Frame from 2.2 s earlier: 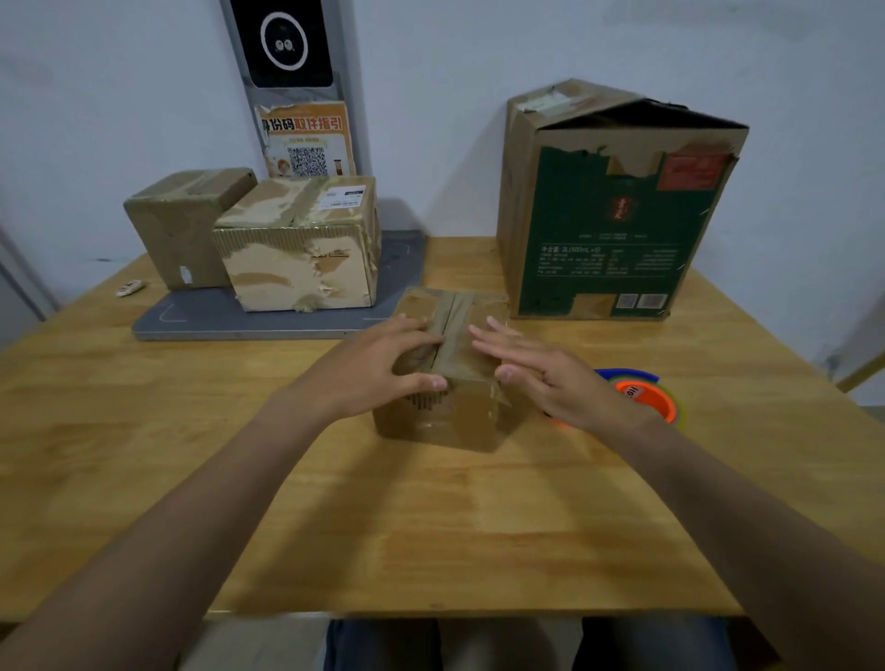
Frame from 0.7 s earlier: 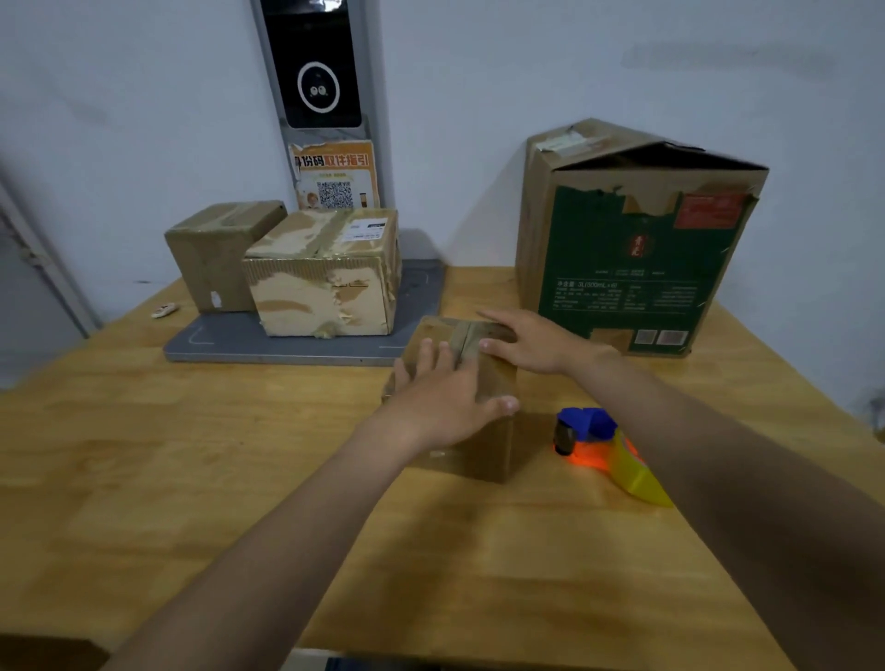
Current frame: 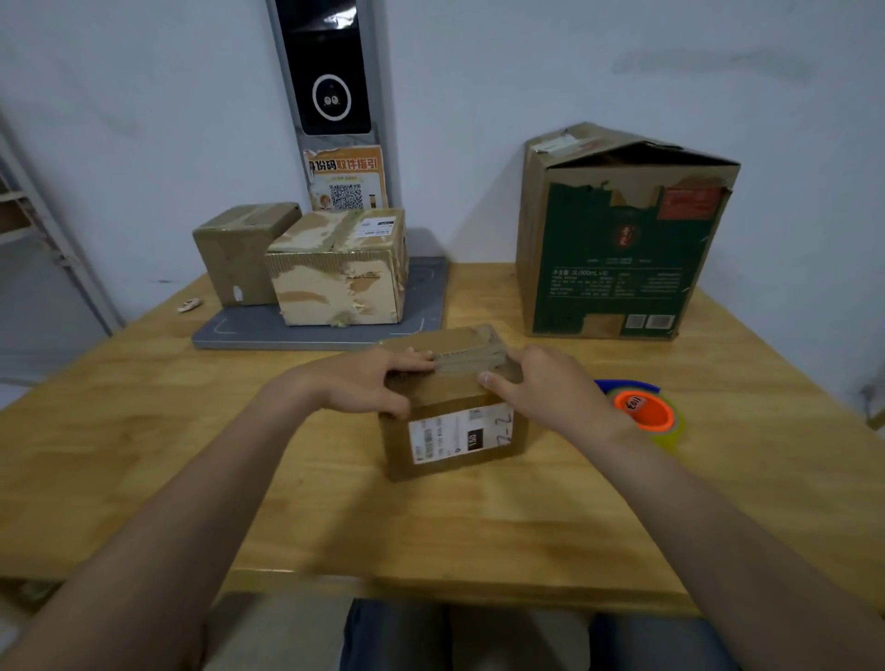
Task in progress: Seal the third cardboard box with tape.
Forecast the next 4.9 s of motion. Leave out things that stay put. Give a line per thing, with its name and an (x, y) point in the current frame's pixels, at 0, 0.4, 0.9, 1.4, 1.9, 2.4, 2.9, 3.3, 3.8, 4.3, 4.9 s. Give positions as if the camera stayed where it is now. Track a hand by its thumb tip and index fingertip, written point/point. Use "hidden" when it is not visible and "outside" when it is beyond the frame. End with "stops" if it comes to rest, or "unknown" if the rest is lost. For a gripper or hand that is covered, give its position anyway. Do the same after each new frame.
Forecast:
small brown cardboard box: (454, 403) (439, 403) (445, 398) (490, 403) (492, 393) stops
blue and orange tape dispenser: (633, 411) (633, 411) (633, 411) (633, 411) (633, 411) (645, 374) (604, 287) (588, 289) (590, 324) (611, 365) (650, 395)
left hand: (414, 412)/(439, 360) (431, 382)/(445, 346) (466, 359)/(457, 344) (490, 370)/(478, 347) (509, 391)/(489, 336) (530, 363)/(521, 339) (495, 245)/(514, 297) (480, 269)/(501, 293) (476, 304)/(470, 317) (478, 326)/(484, 373) (420, 366)/(422, 400)
right hand: (478, 374)/(496, 365) (478, 346)/(481, 336) (474, 360)/(479, 330) (501, 381)/(530, 389) (628, 367)/(617, 339) (658, 382)/(663, 366) (619, 313)/(615, 263) (606, 310)/(603, 256) (628, 325)/(614, 268) (657, 361)/(633, 278) (672, 395)/(672, 323)

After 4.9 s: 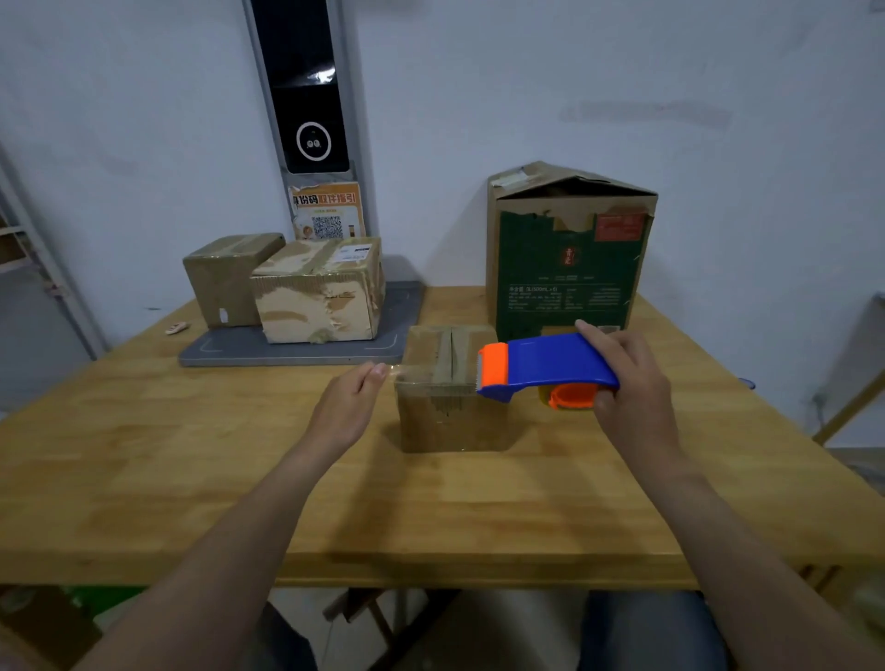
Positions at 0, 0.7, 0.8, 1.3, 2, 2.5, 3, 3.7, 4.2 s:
small brown cardboard box: (452, 390) (452, 390) (452, 390) (452, 374) (454, 369) (458, 368) (458, 367) (419, 369) (421, 368)
blue and orange tape dispenser: (549, 368) (523, 363) (520, 362) (519, 356) (512, 355) (520, 347) (556, 355) (519, 364) (526, 357)
left hand: (381, 365)/(383, 394) (386, 369)/(383, 395) (387, 368)/(388, 392) (392, 365)/(392, 381) (474, 399)/(443, 333) (475, 400)/(448, 333) (467, 395)/(448, 330) (475, 408)/(455, 335) (471, 399)/(455, 333)
right hand: (593, 383)/(586, 320) (575, 380)/(562, 332) (572, 379)/(559, 331) (566, 369)/(561, 332) (558, 374)/(553, 332) (566, 362)/(560, 325) (606, 374)/(588, 330) (568, 387)/(547, 342) (573, 379)/(559, 332)

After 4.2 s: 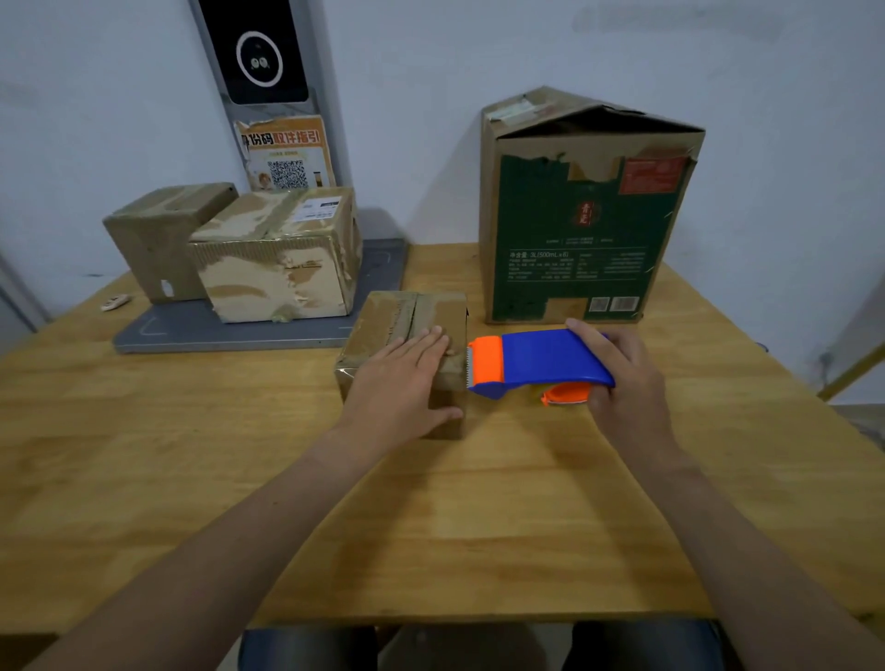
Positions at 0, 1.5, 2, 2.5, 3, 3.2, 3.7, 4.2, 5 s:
small brown cardboard box: (404, 364) (406, 364) (406, 362) (411, 368) (416, 366) (416, 365) (417, 365) (426, 379) (427, 376)
blue and orange tape dispenser: (541, 364) (556, 378) (590, 398) (580, 398) stops
left hand: (466, 404)/(445, 320) (466, 406)/(447, 321) (470, 404)/(449, 319) (390, 327)/(360, 302) (391, 336)/(367, 313) (371, 338)/(352, 323) (367, 343)/(377, 343) (433, 376)/(439, 324) (383, 399)/(402, 349)
right hand: (593, 376)/(578, 319) (602, 359)/(561, 311) (625, 405)/(631, 403) (508, 327)/(518, 330) (432, 338)/(446, 311) (450, 338)/(471, 310) (461, 336)/(473, 319) (404, 349)/(413, 315) (463, 390)/(452, 345)

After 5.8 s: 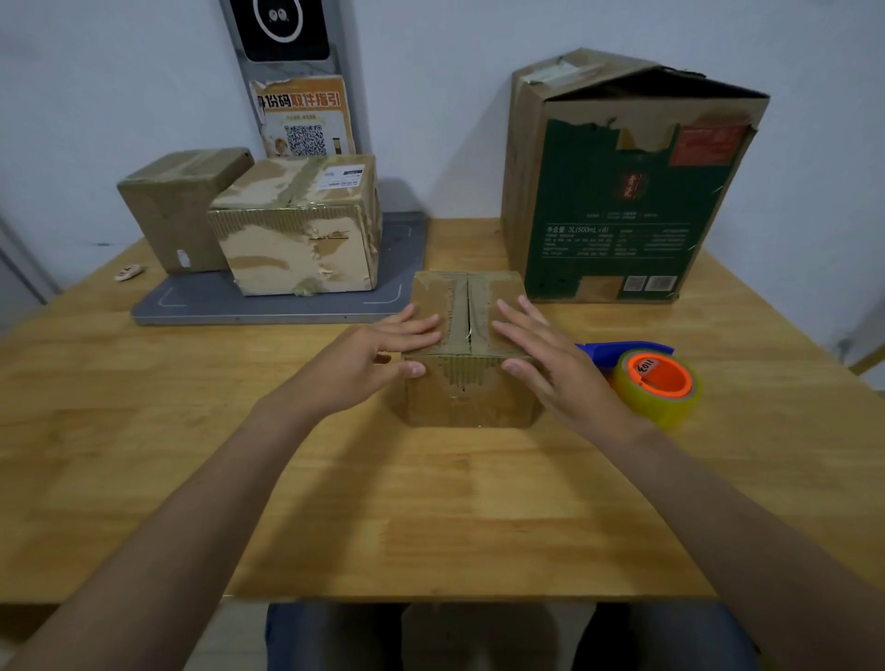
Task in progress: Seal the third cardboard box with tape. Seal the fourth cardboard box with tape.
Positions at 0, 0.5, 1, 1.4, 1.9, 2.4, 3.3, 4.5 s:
small brown cardboard box: (470, 350) (461, 348) (459, 343) (462, 338) (452, 249) (457, 238) (461, 227) (446, 215)
blue and orange tape dispenser: (640, 379) (640, 379) (640, 379) (640, 379) (640, 379) (640, 379) (640, 379) (538, 217)
left hand: (423, 371)/(442, 329) (440, 368)/(454, 321) (444, 360)/(456, 321) (451, 365)/(385, 301) (433, 288)/(412, 241) (436, 228)/(421, 200) (450, 237)/(429, 196) (458, 206)/(456, 184)
right hand: (506, 361)/(494, 320) (531, 377)/(506, 317) (494, 376)/(495, 310) (491, 371)/(526, 308) (473, 285)/(491, 240) (465, 222)/(478, 200) (460, 255)/(471, 224) (573, 246)/(539, 235)

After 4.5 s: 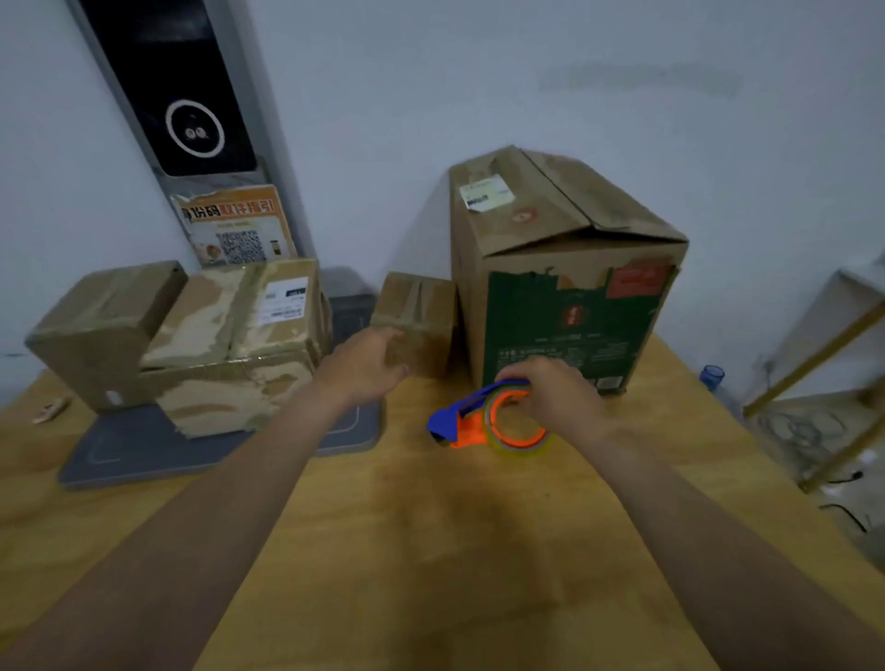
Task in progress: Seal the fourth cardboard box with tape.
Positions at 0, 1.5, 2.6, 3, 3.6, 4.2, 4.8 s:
blue and orange tape dispenser: (491, 418) (552, 207) (703, 305) (682, 310) (623, 399) (489, 371) (475, 210)
large green and brown cardboard box: (564, 274) (548, 260) (577, 378) (577, 378) (511, 463) (437, 534) (441, 493)
left hand: (411, 364)/(406, 332) (502, 174)/(491, 161) (478, 304)/(434, 250) (500, 296)/(463, 247) (392, 428)/(331, 362) (157, 439)/(180, 389) (268, 132)/(321, 239)
right hand: (526, 399)/(493, 387) (579, 198)/(575, 185) (770, 276)/(766, 286) (722, 279)/(730, 293) (653, 352)/(658, 350) (567, 324)/(551, 286) (568, 219)/(530, 129)

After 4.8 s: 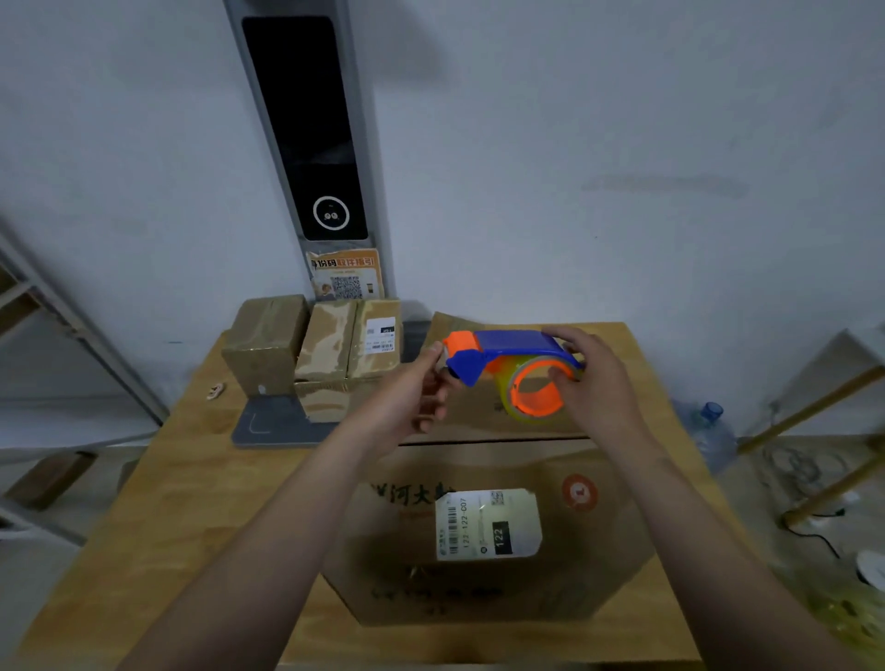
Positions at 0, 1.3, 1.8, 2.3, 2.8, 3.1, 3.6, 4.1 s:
blue and orange tape dispenser: (516, 369) (481, 420) (474, 431) (457, 432) (442, 432) stops
left hand: (438, 343)/(455, 388) (327, 420)/(315, 455) (321, 435)/(312, 469) (307, 440)/(297, 474) (302, 450)/(294, 485) (318, 460)/(311, 491) (330, 459)/(346, 492) (329, 435)/(361, 440)
right hand: (558, 373)/(544, 332) (526, 427)/(503, 383) (515, 427)/(497, 393) (499, 429)/(479, 395) (483, 428)/(468, 396) (479, 427)/(468, 396) (493, 437)/(468, 395) (494, 438)/(471, 395)

